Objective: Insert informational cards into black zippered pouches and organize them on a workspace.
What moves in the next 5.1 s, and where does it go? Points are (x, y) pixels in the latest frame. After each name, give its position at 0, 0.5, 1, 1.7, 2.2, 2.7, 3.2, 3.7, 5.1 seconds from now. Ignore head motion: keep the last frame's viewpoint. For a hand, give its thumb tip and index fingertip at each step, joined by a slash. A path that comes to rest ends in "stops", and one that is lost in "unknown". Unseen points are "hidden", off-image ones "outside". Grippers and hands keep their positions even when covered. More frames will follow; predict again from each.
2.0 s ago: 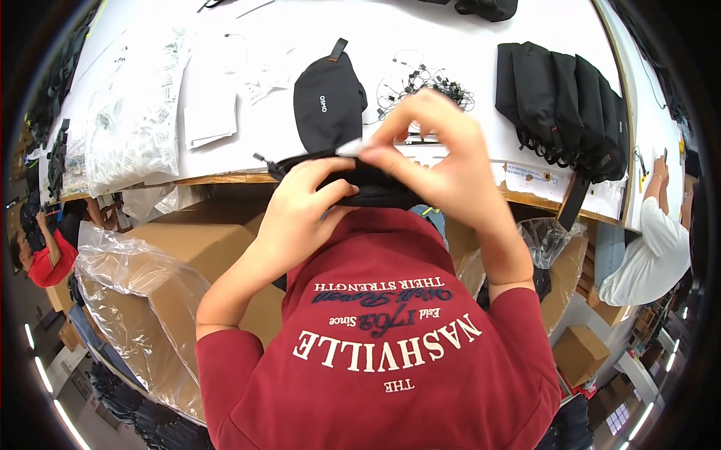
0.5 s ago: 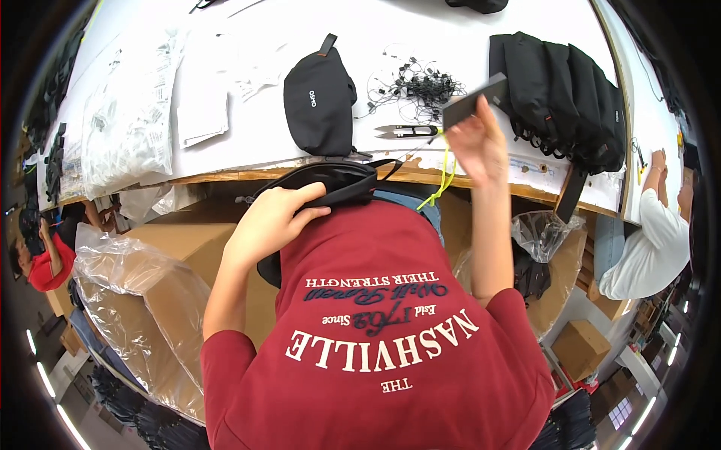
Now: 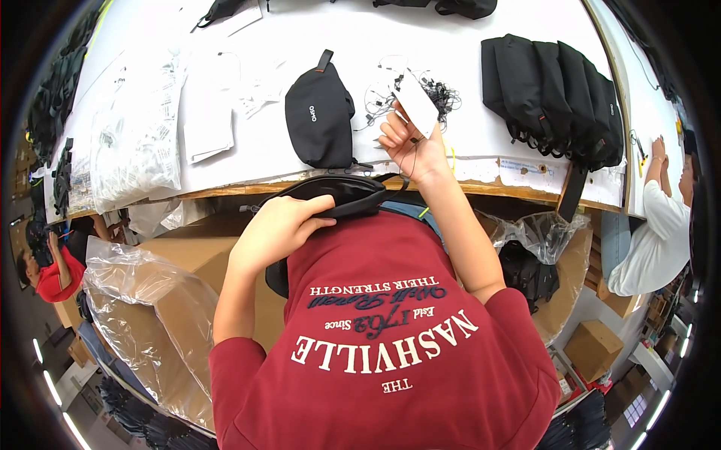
black zippered pouch: (336, 197) (360, 189) (355, 198) (343, 149) (333, 175) (355, 171) (309, 133) (305, 134) (367, 185)
folded black and white information card: (416, 103) (346, 149) hidden hidden hidden hidden hidden hidden hidden
left hand: (327, 222)/(324, 211) (338, 205)/(341, 187) (343, 215)/(351, 202) (328, 149)/(316, 129) (296, 118)/(310, 108) (333, 99)/(350, 98) (262, 66)/(284, 63) (258, 67)/(280, 64) (292, 183)/(303, 169)
right hand: (422, 92)/(397, 107) (357, 159)/(375, 160) (366, 181)/(377, 169) (373, 171)/(376, 166) (350, 206)/(376, 196) (361, 99)/(364, 91) (355, 193)/(354, 187) (351, 191)/(354, 184) (412, 194)/(405, 171)

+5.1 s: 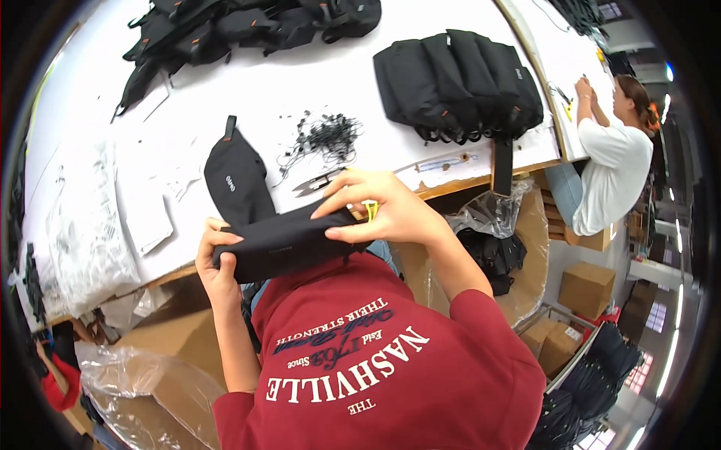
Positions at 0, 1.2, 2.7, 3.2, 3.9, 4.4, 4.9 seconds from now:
black zippered pouch: (287, 244) (513, 75) stops
folded black and white information card: (145, 219) (145, 219) (147, 216) (134, 220) (131, 201) (203, 228) (247, 237)
black tag string: hidden hidden hidden hidden hidden (288, 200) (267, 212)
left hand: (228, 257)/(236, 238) (168, 218)/(133, 211) (171, 226)/(128, 212) (157, 223)/(118, 217) (144, 216)/(134, 220) (213, 230)/(203, 198) (257, 227)/(252, 218)
right hand: (335, 234)/(323, 215) (336, 148)/(335, 142) (334, 148)/(338, 145) (351, 147)/(356, 145) (356, 152)/(360, 151) (293, 207)/(297, 200) (274, 216)/(276, 212)

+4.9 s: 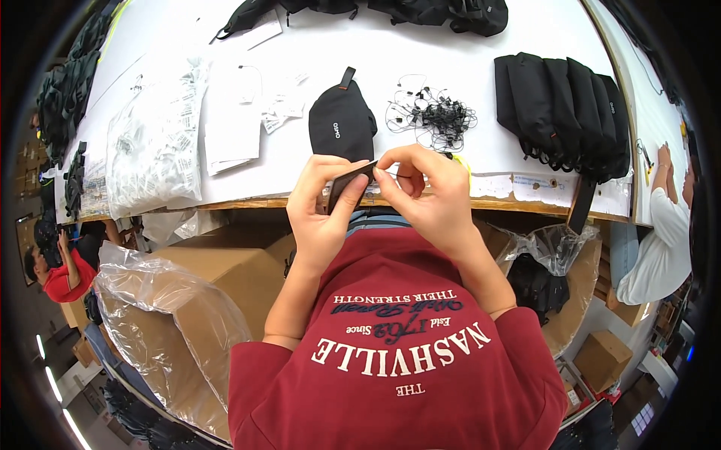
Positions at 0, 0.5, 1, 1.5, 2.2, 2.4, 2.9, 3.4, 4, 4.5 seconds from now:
black zippered pouch: (341, 126) (341, 126) (341, 126) (345, 137) (352, 176) (355, 188) (350, 189) (346, 184) (382, 199) hidden
folded black and white information card: (350, 186) (362, 222) (390, 205) (387, 196) (395, 182) (385, 195) (357, 230) (352, 211) (380, 232) (387, 237)
black tag string: (377, 168) (374, 199) (371, 187) (396, 195) (387, 190) (381, 190) (368, 190) (348, 189) (374, 183) (370, 178)
left hand: (362, 179)/(360, 169) (366, 193)/(372, 190) (363, 179)/(364, 181) (368, 93)/(352, 81) (361, 225)/(376, 215) (352, 213)/(346, 203) (345, 215)/(343, 199) (291, 197)/(298, 193) (364, 195)/(365, 194) (370, 195)/(362, 191)
right hand: (383, 174)/(387, 171) (383, 201)/(389, 197) (378, 199)/(386, 204) (396, 204)/(396, 205) (397, 201)/(397, 197) (388, 204)/(389, 199) (367, 215)/(368, 205) (425, 193)/(419, 182) (392, 185)/(394, 182) (380, 195)/(386, 193)

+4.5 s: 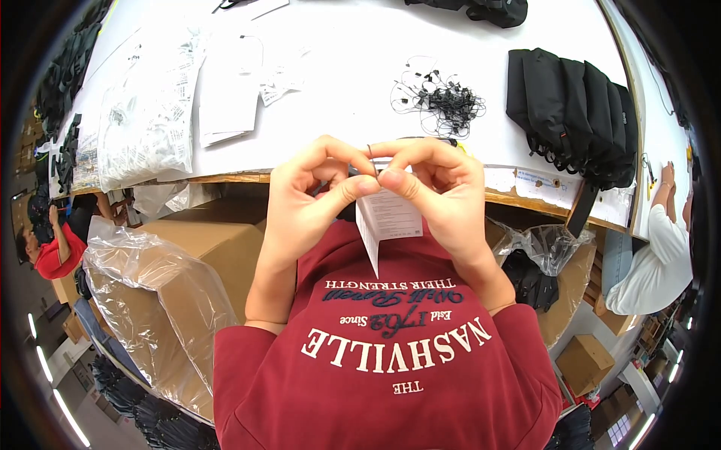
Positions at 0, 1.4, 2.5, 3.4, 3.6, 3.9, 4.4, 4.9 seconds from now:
black zippered pouch: hidden (375, 170) (366, 212) (370, 216) (372, 205) (363, 205) (322, 211) (357, 190)
folded black and white information card: (385, 222) (447, 213) hidden hidden hidden (440, 198) (478, 181) (503, 106)
black tag string: (372, 157) (440, 147) hidden hidden hidden hidden (424, 163) hidden
left hand: (370, 176)/(362, 170) (359, 192)/(353, 175) (360, 229)/(357, 214) (350, 232)/(347, 229) (340, 232)/(340, 213) (333, 233)/(340, 217) (299, 208)/(298, 201) (335, 205)/(333, 191)
right hand: (382, 176)/(388, 175) (453, 149)/(455, 160) (393, 219)/(393, 205) (392, 228)/(386, 214) (431, 221)/(399, 161) (426, 217)/(421, 196) (472, 204)/(465, 159) (501, 111)/(490, 115)

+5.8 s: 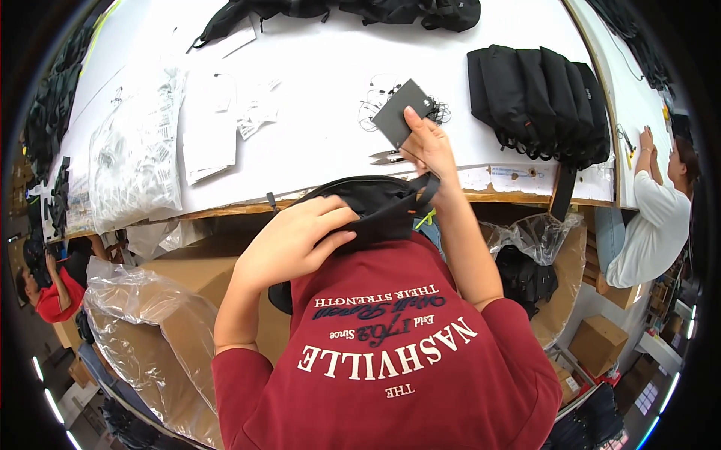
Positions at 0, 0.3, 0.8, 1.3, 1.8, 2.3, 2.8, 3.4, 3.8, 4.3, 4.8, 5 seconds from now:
black zippered pouch: (363, 210) (366, 218) (357, 209) (353, 164) (323, 163) (358, 216) (355, 218) (352, 217) (310, 186) (307, 183) (342, 169) (333, 164)
folded black and white information card: (402, 112) (371, 190) hidden hidden hidden hidden hidden hidden hidden hidden hidden hidden
small white desiccant packet: hidden hidden (269, 111) (304, 100) hidden hidden hidden hidden hidden hidden hidden hidden
left hand: (348, 237)/(350, 224) (360, 241)/(366, 227) (280, 117)/(277, 103) (311, 114)/(306, 102) (285, 149)/(303, 123) (357, 163)/(357, 129) (367, 138)/(377, 137) (357, 113)/(368, 114) (304, 83)/(320, 83) (292, 86)/(306, 87) (310, 189)/(286, 145) (306, 169)/(286, 162)
right hand: (407, 113)/(406, 137) (389, 209)/(408, 205) (396, 237)/(401, 220) (402, 195)/(408, 186) (382, 191)/(397, 186) (400, 137)/(408, 119) (391, 151)/(394, 141) (383, 172)/(384, 166) (361, 231)/(360, 226) (361, 229)/(364, 219) (425, 148)/(409, 150) (418, 143)/(402, 134)

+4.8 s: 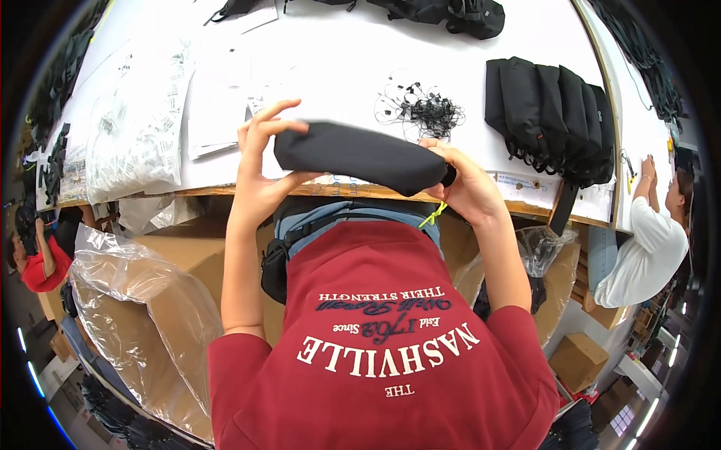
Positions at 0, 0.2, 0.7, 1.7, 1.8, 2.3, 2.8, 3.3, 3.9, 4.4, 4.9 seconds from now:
black zippered pouch: (360, 155) (351, 150) (365, 171) (607, 161) (603, 156) (612, 136) stops
folded black and white information card: (216, 123) (216, 123) (216, 123) (216, 123) (216, 123) (210, 113) (213, 115) (257, 111) (335, 147) (337, 173) (361, 189)
black tag string: hidden hidden hidden hidden hidden hidden (392, 81) (448, 44) (370, 132) (360, 145) (351, 164)
left hand: (318, 174)/(299, 126) (317, 154)/(296, 145) (310, 165)/(303, 148) (220, 145)/(187, 128) (220, 145)/(190, 130) (226, 125)/(192, 120) (213, 119)/(199, 119) (269, 115)/(252, 100) (340, 140)/(332, 137) (346, 170)/(345, 148) (343, 167)/(346, 163)
right hand: (439, 146)/(421, 146) (433, 140)/(417, 130) (407, 172)/(416, 148) (592, 139)/(601, 127) (596, 143)/(603, 128) (399, 106)/(401, 100) (399, 73)/(402, 74) (448, 42)/(453, 29) (371, 137)/(382, 115) (366, 156)/(373, 133) (362, 168)/(365, 161)

